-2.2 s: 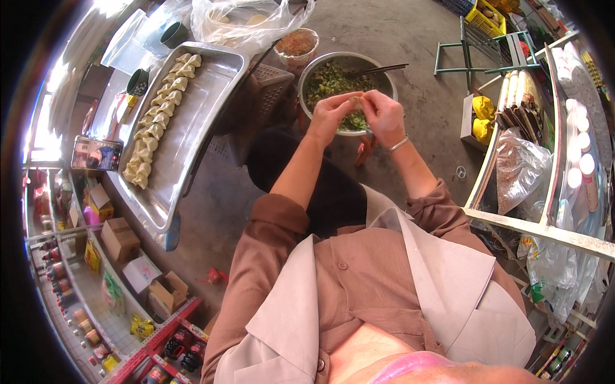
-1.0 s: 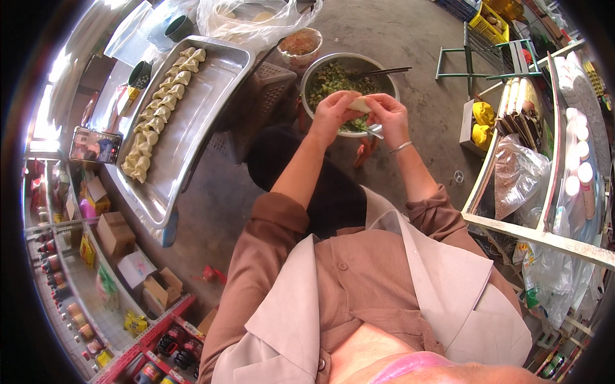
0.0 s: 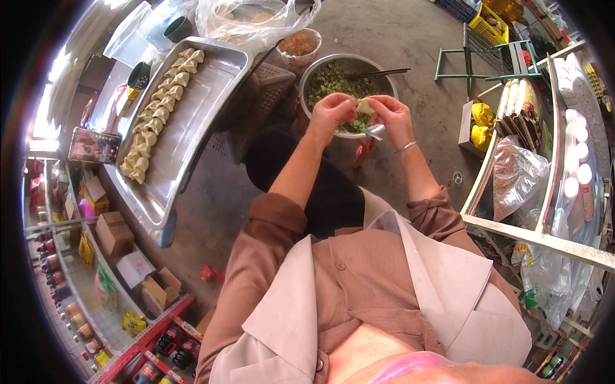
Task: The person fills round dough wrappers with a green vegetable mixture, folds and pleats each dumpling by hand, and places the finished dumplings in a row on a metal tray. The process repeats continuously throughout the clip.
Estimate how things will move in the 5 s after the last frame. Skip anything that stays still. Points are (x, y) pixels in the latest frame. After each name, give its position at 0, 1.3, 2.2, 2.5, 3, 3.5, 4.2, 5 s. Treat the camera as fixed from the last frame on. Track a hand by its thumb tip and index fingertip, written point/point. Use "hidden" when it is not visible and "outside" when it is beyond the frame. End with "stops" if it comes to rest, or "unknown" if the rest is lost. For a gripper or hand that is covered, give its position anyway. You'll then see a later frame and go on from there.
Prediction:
pale dough dumpling: (364, 106) (356, 107) (329, 60) (214, 54) (216, 60) (209, 61) stops
dumpling of round dough wrapper: hidden hidden hidden hidden hidden hidden outside (325, 93)
left hand: (351, 103)/(353, 100) (356, 110)/(355, 110) (336, 84)/(341, 80) (358, 100)/(351, 90) (354, 106)/(351, 92) (364, 104)/(368, 105) (358, 100)/(348, 91) (322, 88)/(326, 87)
right hand: (371, 100)/(368, 99) (359, 104)/(359, 109) (343, 48)/(341, 48) (228, 39)/(232, 40) (220, 51)/(227, 50) (261, 6)/(258, 6) outside (370, 105)/(371, 97)

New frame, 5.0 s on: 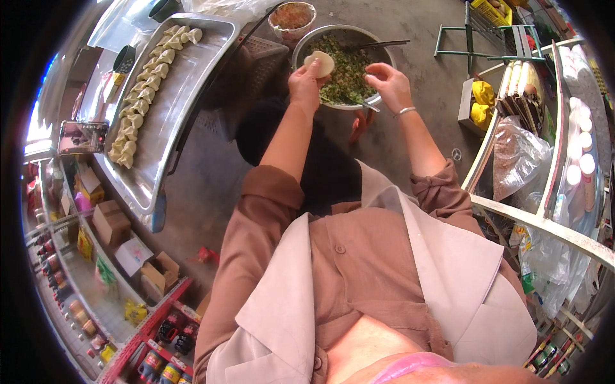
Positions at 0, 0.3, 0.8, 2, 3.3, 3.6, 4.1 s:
dumpling of round dough wrapper: (320, 64) (313, 65) (315, 71) (326, 82) (340, 74) (343, 77) (345, 80)
metal spoon: (369, 106) (368, 105) (371, 85) (373, 75) (364, 101) stops
left hand: (316, 58)/(320, 58) (312, 62)/(313, 59) (308, 63)/(309, 63) (325, 82)/(329, 74) (335, 64)/(341, 64) (332, 61)/(344, 64) (339, 68)/(348, 69)
right hand: (367, 76)/(369, 69) (364, 107)/(372, 103) (373, 85)/(372, 83) (388, 78)/(380, 77) (366, 100)/(366, 100) (363, 91)/(363, 88) (352, 93)/(350, 84)

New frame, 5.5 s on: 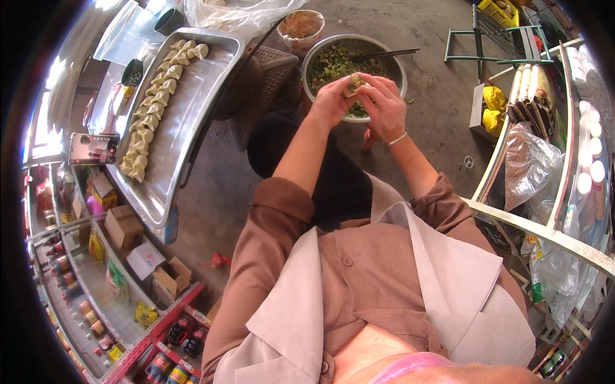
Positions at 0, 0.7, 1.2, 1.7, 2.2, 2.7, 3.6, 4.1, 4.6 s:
dumpling of round dough wrapper: (355, 85) (358, 84) (357, 86) (358, 86) (361, 86) (367, 89) (368, 83) (367, 85) (367, 88)
left hand: (346, 77)/(356, 74) (352, 77)/(363, 75) (353, 77)/(364, 75) (356, 78)/(365, 75) (355, 77)/(366, 74) (366, 83)/(374, 79) (358, 81)/(364, 74) (362, 83)/(367, 76) (364, 87)/(368, 79)
right hand: (362, 94)/(362, 88) (363, 89)/(363, 82) (364, 90)/(364, 83) (366, 85)/(367, 75) (368, 81)/(371, 64) (370, 78)/(374, 65) (375, 79)/(376, 77) (371, 84)/(374, 82) (374, 86)/(376, 85)

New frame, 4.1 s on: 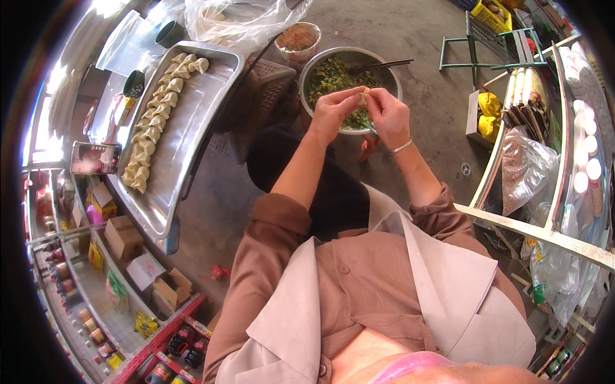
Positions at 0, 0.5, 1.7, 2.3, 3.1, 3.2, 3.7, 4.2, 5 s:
dumpling of round dough wrapper: (363, 97) (363, 100) (366, 102) (370, 105) (360, 101) (358, 99) (376, 100) (375, 96) (223, 55)
left hand: (358, 96)/(363, 89) (360, 99)/(364, 91) (358, 96)/(360, 83) (356, 100)/(359, 97) (370, 104)/(365, 84) (368, 101)/(365, 86) (372, 104)/(367, 108) (371, 101)/(366, 104) (333, 77)/(350, 85)
right hand: (367, 96)/(370, 94) (369, 98)/(371, 97) (377, 97)/(373, 94) (377, 99)/(374, 97) (370, 97)/(365, 95) (370, 98)/(365, 97) (373, 97)/(373, 102) (374, 96)/(374, 101) (207, 52)/(212, 54)

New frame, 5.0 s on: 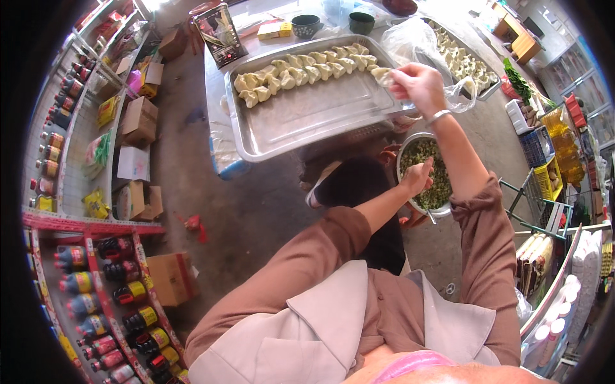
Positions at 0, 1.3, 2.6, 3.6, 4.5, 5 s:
dumpling of round dough wrapper: (385, 79) (368, 74) stops
round dough wrapper: hidden hidden (434, 87) (441, 79) (433, 187) (419, 170)
left hand: (431, 158)/(431, 172) (436, 201)/(435, 195) (434, 202)/(435, 196) (447, 197)/(441, 195) (438, 178)/(442, 185) (424, 166)/(429, 167)
right hand: (393, 71)/(392, 74) (414, 78)/(420, 70) (438, 83)/(443, 80) (452, 76)/(451, 75) (441, 188)/(436, 184) (448, 206)/(454, 203)

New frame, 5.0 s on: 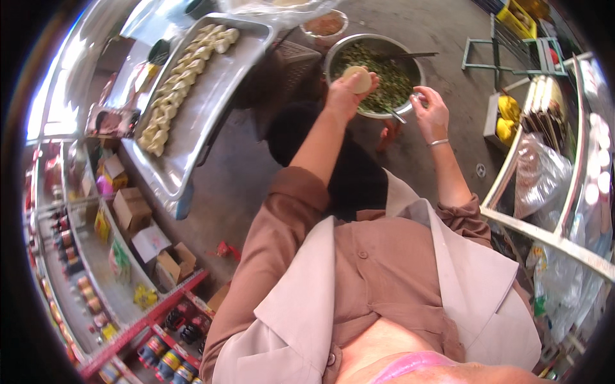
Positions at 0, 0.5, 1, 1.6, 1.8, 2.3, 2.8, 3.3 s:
metal spoon: (396, 115) (392, 110) (394, 97) (394, 103) (393, 99) (394, 84) (377, 87) (397, 98)
left hand: (358, 73)/(365, 70) (350, 73)/(358, 71) (346, 71)/(347, 72) (345, 77)/(345, 75) (345, 79)/(345, 75) (361, 88)/(368, 79) (364, 83)/(365, 82) (361, 76)/(361, 71)
right hand: (412, 96)/(417, 89) (392, 108)/(395, 104) (400, 97)/(398, 96) (406, 99)/(399, 99) (413, 95)/(405, 95) (407, 89)/(402, 86) (389, 97)/(387, 90) (410, 96)/(404, 96)

